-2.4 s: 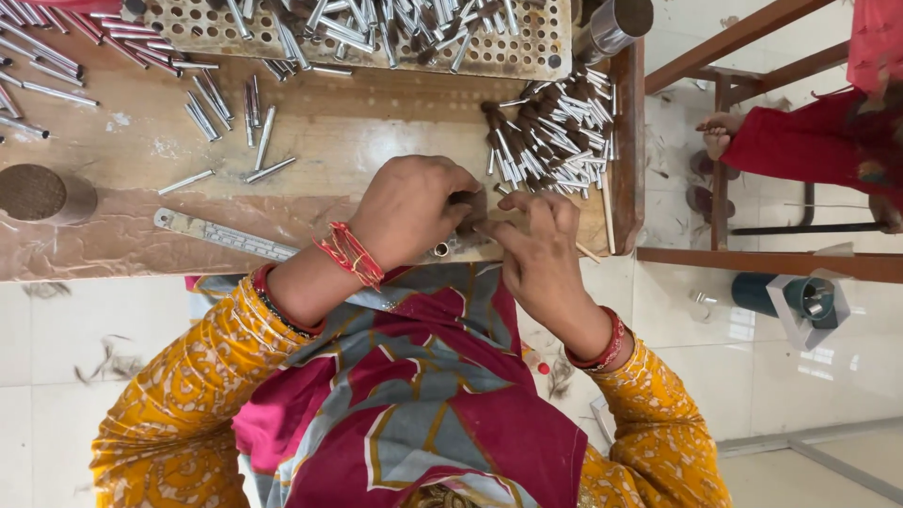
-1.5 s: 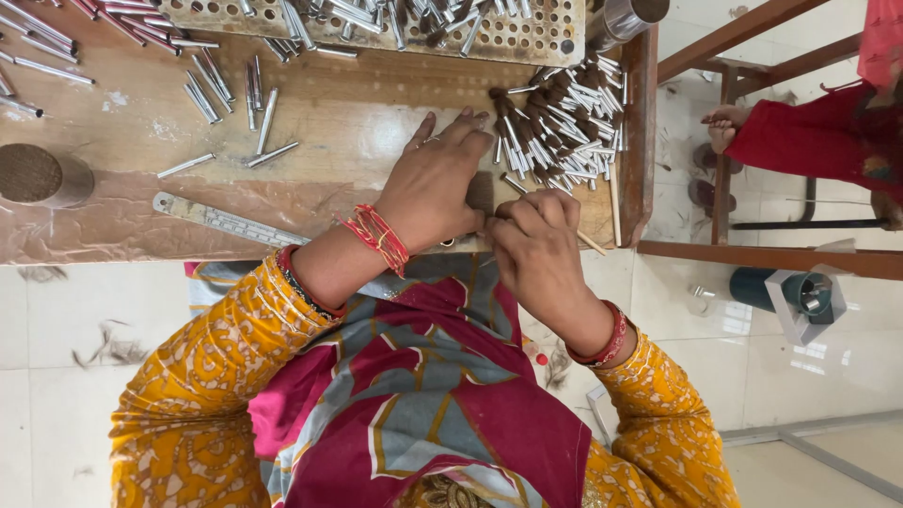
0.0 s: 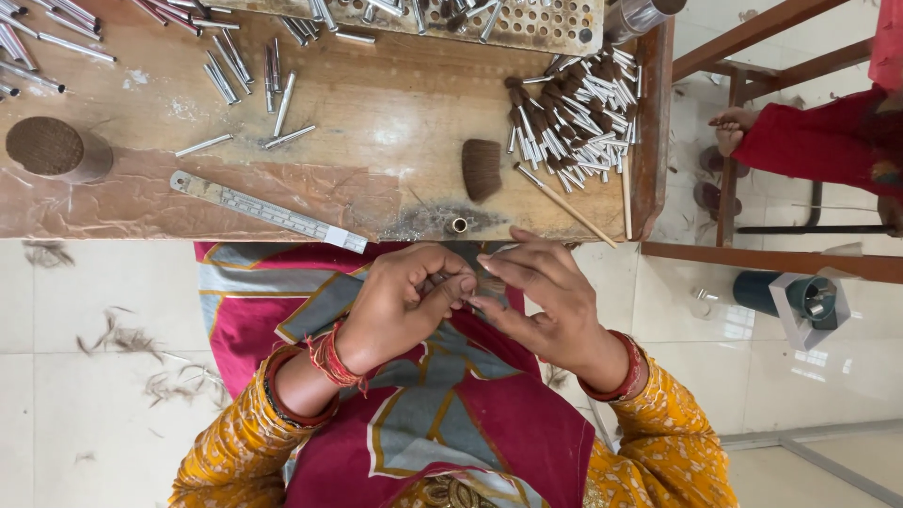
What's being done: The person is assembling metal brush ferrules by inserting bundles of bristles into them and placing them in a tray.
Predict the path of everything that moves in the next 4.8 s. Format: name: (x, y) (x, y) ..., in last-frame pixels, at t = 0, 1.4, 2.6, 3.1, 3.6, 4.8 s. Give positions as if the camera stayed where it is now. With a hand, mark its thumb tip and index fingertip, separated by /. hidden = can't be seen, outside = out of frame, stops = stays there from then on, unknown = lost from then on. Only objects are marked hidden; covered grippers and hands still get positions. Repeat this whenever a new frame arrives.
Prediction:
small brown bristle tuft: (484, 286) (471, 233) hidden hidden hidden (465, 229)
short silver ferrule: (288, 137) (288, 137) (290, 144) (314, 136) (299, 153) (299, 153)
left hand: (463, 280)/(464, 280) (453, 252)/(460, 229) (269, 162)/(265, 160) (265, 170)/(286, 133) (437, 243)/(420, 210) (455, 243)/(451, 224)
right hand: (482, 293)/(484, 265) (479, 251)/(476, 220) (469, 242)/(469, 224) (463, 247)/(461, 225) (471, 246)/(466, 221) (468, 246)/(467, 216)

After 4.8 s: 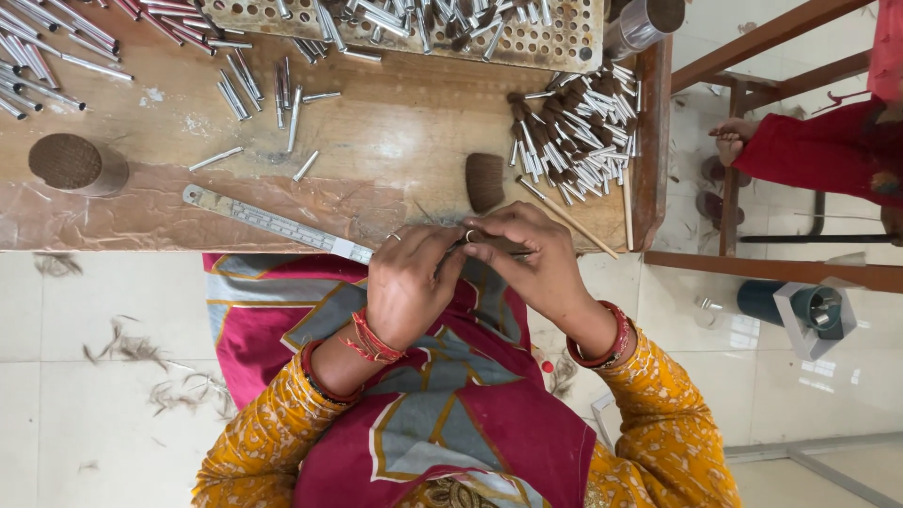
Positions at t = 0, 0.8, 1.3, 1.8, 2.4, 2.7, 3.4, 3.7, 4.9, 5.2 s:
small brown bristle tuft: (470, 237) (489, 274) (481, 294) (488, 295) (473, 270) (474, 273) (492, 288) (493, 292) (488, 290) (497, 293)
short silver ferrule: (306, 165) (306, 165) (306, 165) (306, 165) (306, 165) (319, 174) (485, 292) (487, 296) (474, 288) (472, 284)
left hand: (460, 251)/(456, 233) (469, 283)/(482, 280) (471, 295)/(481, 297) (466, 294)/(469, 296) (406, 253)/(412, 248) (305, 182)/(297, 174) (461, 278)/(463, 271) (466, 283)/(469, 278) (454, 280)/(455, 271) (452, 279)/(452, 267)
right hand: (473, 254)/(471, 225) (502, 276)/(499, 271) (498, 294)/(492, 286) (485, 311)/(482, 275) (491, 294)/(482, 281) (493, 292)/(485, 279) (507, 296)/(505, 287) (502, 296)/(504, 287) (502, 299)/(485, 273) (485, 307)/(493, 253)

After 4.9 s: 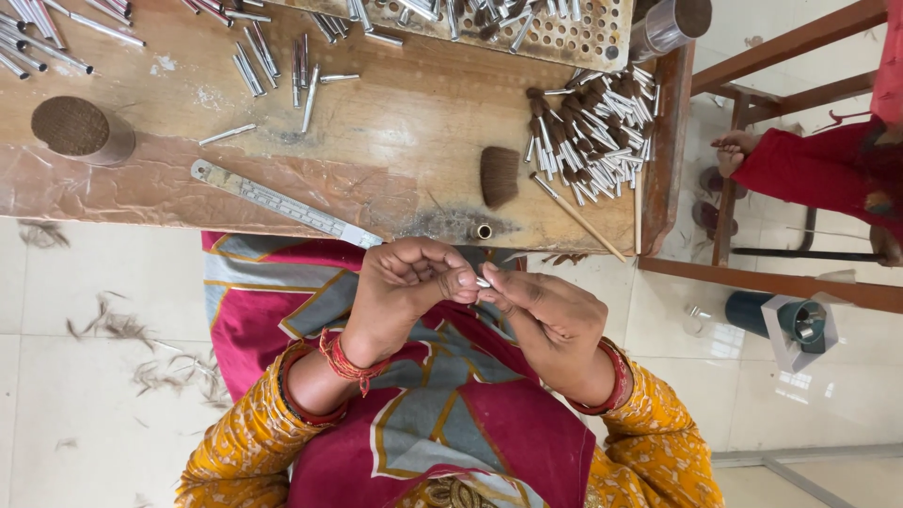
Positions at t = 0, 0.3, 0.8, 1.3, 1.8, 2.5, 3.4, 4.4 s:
small brown bristle tuft: (494, 285) (502, 289) (500, 284) (501, 275) (505, 275) (423, 208) (447, 225) hidden
short silver ferrule: (480, 282) (478, 278) (481, 280) (481, 272) (485, 273) (448, 224) (475, 243) (487, 263)
thin wooden stick with metal tip: (578, 217) (578, 217) (578, 217) (578, 217) (578, 217) (576, 213) (535, 280) (568, 212)
left hand: (460, 273)/(461, 264) (458, 271)/(459, 259) (462, 275)/(461, 266) (457, 272)/(458, 261) (460, 273)/(460, 263) (448, 234)/(450, 221) (466, 244)/(463, 230) (485, 276)/(483, 262)
right hand: (507, 295)/(494, 268) (491, 302)/(504, 247) (505, 299)/(505, 272) (484, 307)/(503, 268) (490, 306)/(506, 258) (568, 222)/(571, 203) (524, 281)/(517, 263) (497, 263)/(499, 254)

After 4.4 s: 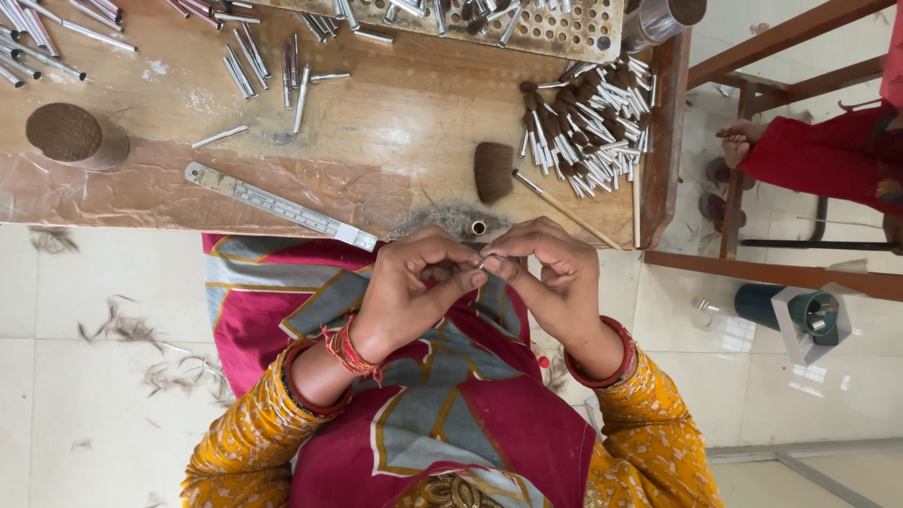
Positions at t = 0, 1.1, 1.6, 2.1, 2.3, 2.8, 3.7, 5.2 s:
small brown bristle tuft: hidden (446, 271) (375, 248) (366, 246) (369, 252) hidden hidden hidden
short silver ferrule: (481, 264) (455, 275) (393, 255) (384, 255) (386, 260) hidden hidden hidden
small brown bristle tuft: hidden hidden hidden hidden hidden hidden (501, 223) (482, 257)
left hand: (480, 278)/(477, 263) (423, 313)/(431, 292) (316, 261)/(327, 227) (319, 262)/(327, 225) (334, 263)/(328, 235) (483, 178)/(484, 140) (497, 206)/(512, 153) (463, 259)/(459, 239)
right hand: (491, 264)/(492, 255) (462, 283)/(459, 269) (406, 266)/(396, 250) (397, 267)/(386, 251) (408, 269)/(399, 252) (573, 206)/(562, 187) (511, 236)/(507, 222) (499, 263)/(496, 254)

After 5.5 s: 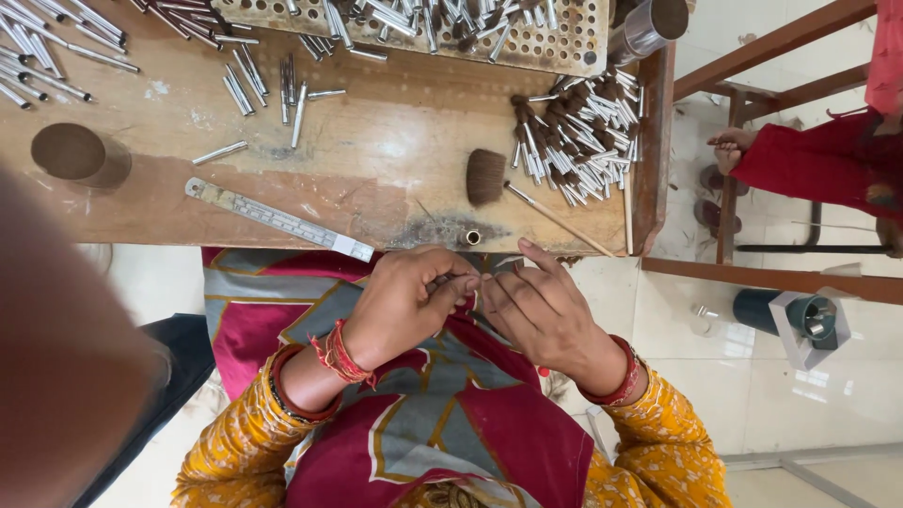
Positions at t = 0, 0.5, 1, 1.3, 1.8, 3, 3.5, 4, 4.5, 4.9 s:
small brown bristle tuft: (476, 286) (474, 284) (485, 245) (484, 241) (475, 235) hidden hidden hidden hidden hidden
left hand: (466, 284)/(469, 277) (472, 285)/(475, 288) (467, 250)/(467, 223) (469, 251)/(476, 228) (462, 255)/(468, 221) (340, 148)/(336, 135) (338, 131)/(338, 124) (421, 243)/(418, 226) (467, 260)/(452, 228) (470, 257)/(455, 226)
right hand: (488, 290)/(486, 280) (485, 291)/(483, 276) (504, 249)/(503, 241) (497, 246)/(494, 236) (482, 265)/(488, 223) (471, 248)/(470, 230) (471, 251)/(470, 227) (464, 252)/(459, 229) (482, 256)/(469, 227) (485, 257)/(472, 227)

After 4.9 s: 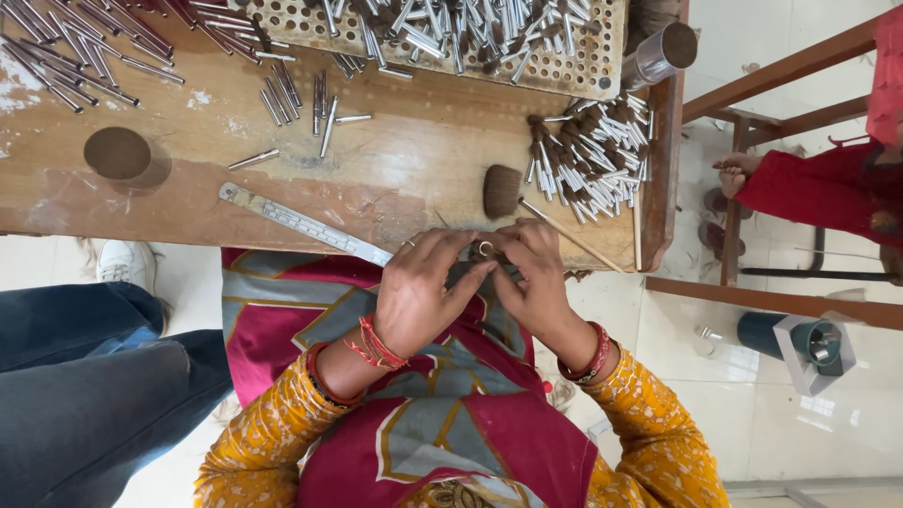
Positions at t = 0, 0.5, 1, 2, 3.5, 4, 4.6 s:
small brown bristle tuft: hidden hidden (485, 247) (494, 277) (485, 295) (495, 281) (494, 276)
short silver ferrule: (353, 119) (353, 119) (353, 119) (353, 119) (353, 119) (361, 115) (491, 290)
left hand: (485, 266)/(472, 235) (487, 264)/(473, 236) (473, 259)/(472, 240) (478, 277)/(496, 283) (480, 298)/(485, 303) (342, 119)/(349, 103) (471, 278)/(473, 268)
right hand: (498, 267)/(487, 237) (497, 266)/(486, 238) (485, 264)/(487, 229) (511, 281)/(506, 275) (500, 307)/(492, 291) (516, 297)/(510, 286) (516, 295)/(518, 289)

